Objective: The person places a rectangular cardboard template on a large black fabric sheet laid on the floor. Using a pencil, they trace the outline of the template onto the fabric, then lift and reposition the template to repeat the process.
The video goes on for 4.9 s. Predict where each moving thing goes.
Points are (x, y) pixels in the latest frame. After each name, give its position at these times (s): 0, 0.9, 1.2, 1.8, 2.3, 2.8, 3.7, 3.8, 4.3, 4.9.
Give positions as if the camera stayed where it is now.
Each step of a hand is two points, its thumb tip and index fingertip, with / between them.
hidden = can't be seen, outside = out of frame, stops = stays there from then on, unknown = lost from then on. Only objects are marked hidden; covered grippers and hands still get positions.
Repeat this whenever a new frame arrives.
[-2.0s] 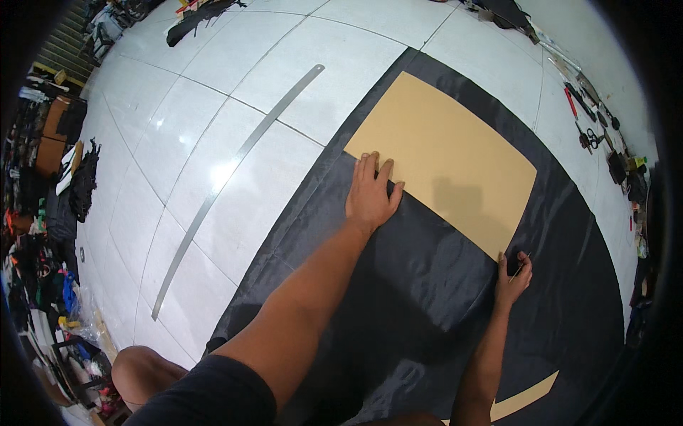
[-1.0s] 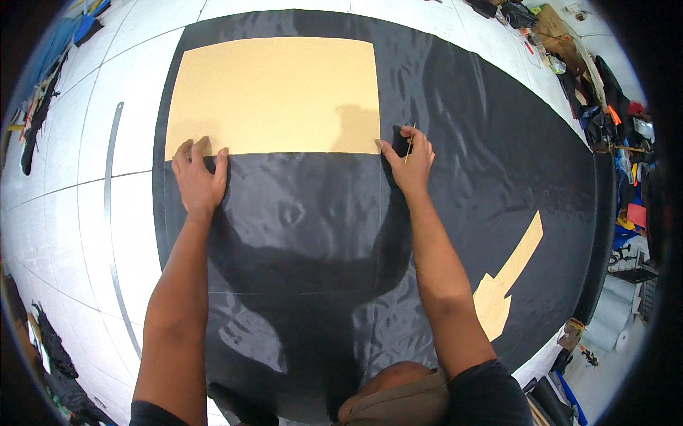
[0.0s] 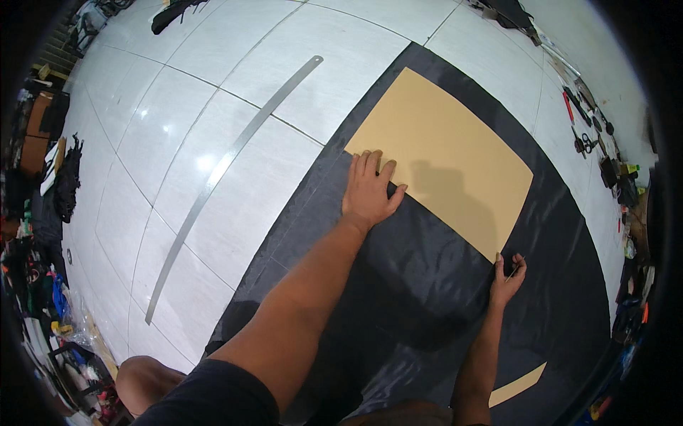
thin yellow pencil: (513, 272) (457, 95) (423, 65) (450, 92) (498, 130) (534, 171) (539, 181) (537, 183) (530, 197) (511, 241)
right hand: (500, 256)/(517, 255) (454, 93)/(452, 96) (415, 65)/(418, 66) (447, 90)/(449, 90) (490, 127)/(492, 128) (527, 166)/(528, 169) (536, 179)/(536, 181) (534, 182)/(535, 183) (527, 197)/(528, 199) (509, 238)/(510, 238)

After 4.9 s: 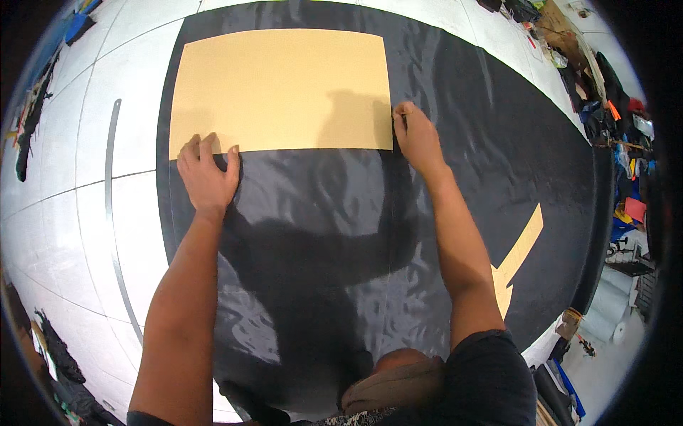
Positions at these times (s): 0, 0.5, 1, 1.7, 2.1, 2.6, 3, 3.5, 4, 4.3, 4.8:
large rectangular tan cardboard template: (282, 89) (282, 89) (282, 89) (333, 242) (354, 281) (375, 321) stops
thin yellow pencil: (402, 115) (405, 144) (421, 151) (357, 306) (368, 318) (431, 334) (456, 294) (499, 288) (502, 274) (503, 295) (488, 316)
narrow tan cardboard pattern piece: (521, 246) (521, 246) (521, 246) (521, 246) (521, 246) (521, 246) (521, 246) (521, 246) (531, 284) (533, 300) (531, 288)
stack of tan cardboard pattern pieces: (501, 295) (501, 295) (501, 295) (501, 295) (501, 295) (501, 295) (490, 316) (517, 302) (521, 326) stops
left hand: (233, 150)/(211, 136) (231, 147)/(209, 134) (229, 147)/(207, 133) (280, 328)/(274, 311) outside outside outside (365, 405)/(352, 401) (368, 410)/(357, 404) (369, 409)/(360, 402) outside
right hand: (397, 115)/(400, 113) (400, 145)/(402, 142) (415, 153)/(412, 150) (346, 315)/(348, 294) (363, 329)/(363, 309) (423, 340)/(429, 329) (446, 301)/(455, 285) (496, 290)/(502, 280) (499, 278)/(506, 265) (501, 298)/(509, 289) (481, 324)/(484, 317)

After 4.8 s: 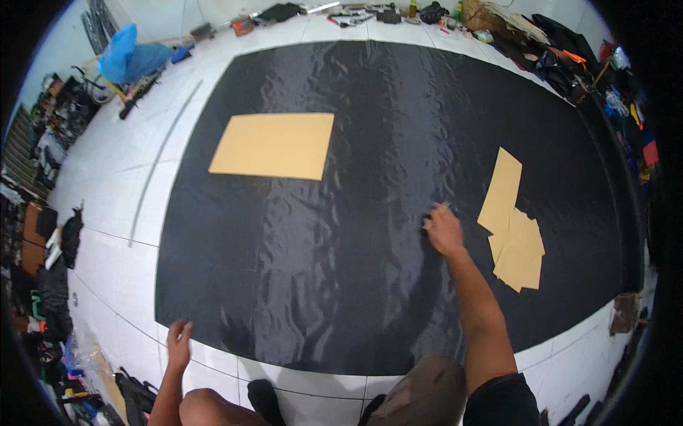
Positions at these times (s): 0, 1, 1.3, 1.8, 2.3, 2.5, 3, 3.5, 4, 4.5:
large rectangular tan cardboard template: (273, 144) (320, 227) (342, 284) (326, 321) (321, 322) (320, 322) (321, 320) (323, 318) (323, 317) (329, 323)
thin yellow pencil: (435, 211) (411, 261) (432, 313) (413, 349) (416, 346) (417, 348) (419, 347) (420, 347) (416, 348) (433, 338)
left hand: (189, 326)/(186, 320) (246, 304)/(229, 288) (240, 298)/(223, 282) (267, 340)/(266, 304) (264, 344)/(264, 303) (262, 344)/(263, 303) (262, 342)/(262, 300) (262, 341)/(263, 300) (260, 342)/(260, 301) (253, 340)/(257, 299)
right hand: (428, 221)/(432, 215) (392, 261)/(403, 254) (415, 313)/(425, 304) (394, 350)/(408, 340) (398, 346)/(412, 335) (398, 347)/(413, 337) (400, 347)/(414, 337) (400, 347)/(415, 337) (399, 348)/(412, 338) (412, 341)/(429, 328)

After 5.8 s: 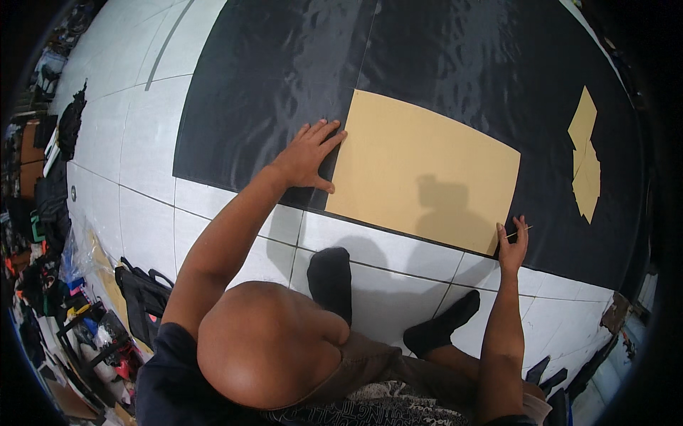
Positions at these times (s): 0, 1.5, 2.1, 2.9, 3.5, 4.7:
thin yellow pencil: (518, 232) (535, 221) (380, 96) (440, 117) (500, 145) (357, 227)
left hand: (329, 191)/(344, 132) (325, 190)/(360, 139) (349, 172)/(379, 148) (345, 173)/(385, 151) (329, 181)/(377, 152) (339, 173)/(387, 148)
right hand: (500, 226)/(515, 219) (529, 213)/(532, 206) (373, 91)/(370, 93) (434, 116)/(434, 115) (493, 141)/(491, 141) (350, 230)/(348, 221)

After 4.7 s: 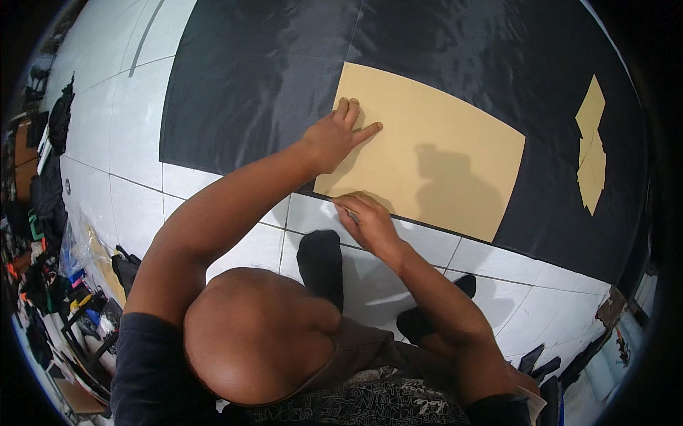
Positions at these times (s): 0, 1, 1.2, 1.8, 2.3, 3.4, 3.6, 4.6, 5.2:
thin yellow pencil: (348, 209) (426, 230) (426, 226) (529, 269) (459, 240) (485, 248) (474, 248) (494, 226) (517, 144)
left hand: (329, 151)/(380, 125) (324, 157)/(380, 124) (316, 163)/(376, 123) (300, 165)/(360, 118) (298, 163)/(356, 115) (464, 221)/(483, 189) (472, 227)/(485, 190) (469, 228)/(493, 179) (467, 230)/(491, 180)
right hand: (340, 211)/(338, 202) (419, 230)/(418, 222) (423, 228)/(422, 221) (521, 272)/(521, 265) (455, 238)/(457, 232) (478, 247)/(479, 243) (474, 246)/(475, 242) (492, 228)/(494, 223) (518, 148)/(517, 139)

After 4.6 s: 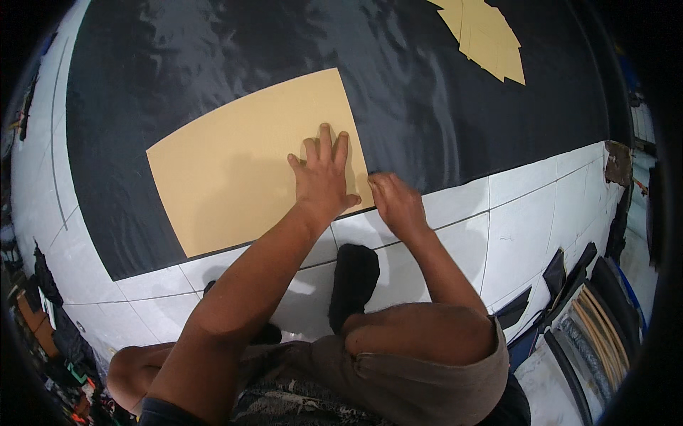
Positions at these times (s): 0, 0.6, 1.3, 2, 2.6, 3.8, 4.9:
large rectangular tan cardboard template: (263, 160) (263, 160) (263, 160) (218, 94) (216, 88) (231, 58) (232, 62)
thin yellow pencil: (376, 183) (343, 80) (391, 182) outside (312, 89) (344, 69) (366, 49)
left hand: (352, 200)/(342, 134) (350, 204)/(341, 138) (353, 198)/(339, 140) (256, 132)/(247, 106) (237, 130)/(245, 122) (202, 123)/(188, 114) (191, 137)/(177, 125)
right hand: (374, 186)/(373, 180) (346, 82)/(342, 74) (391, 194)/(386, 182) (273, 24)/(290, 18) (313, 103)/(315, 88) (327, 78)/(327, 56) (340, 67)/(348, 44)

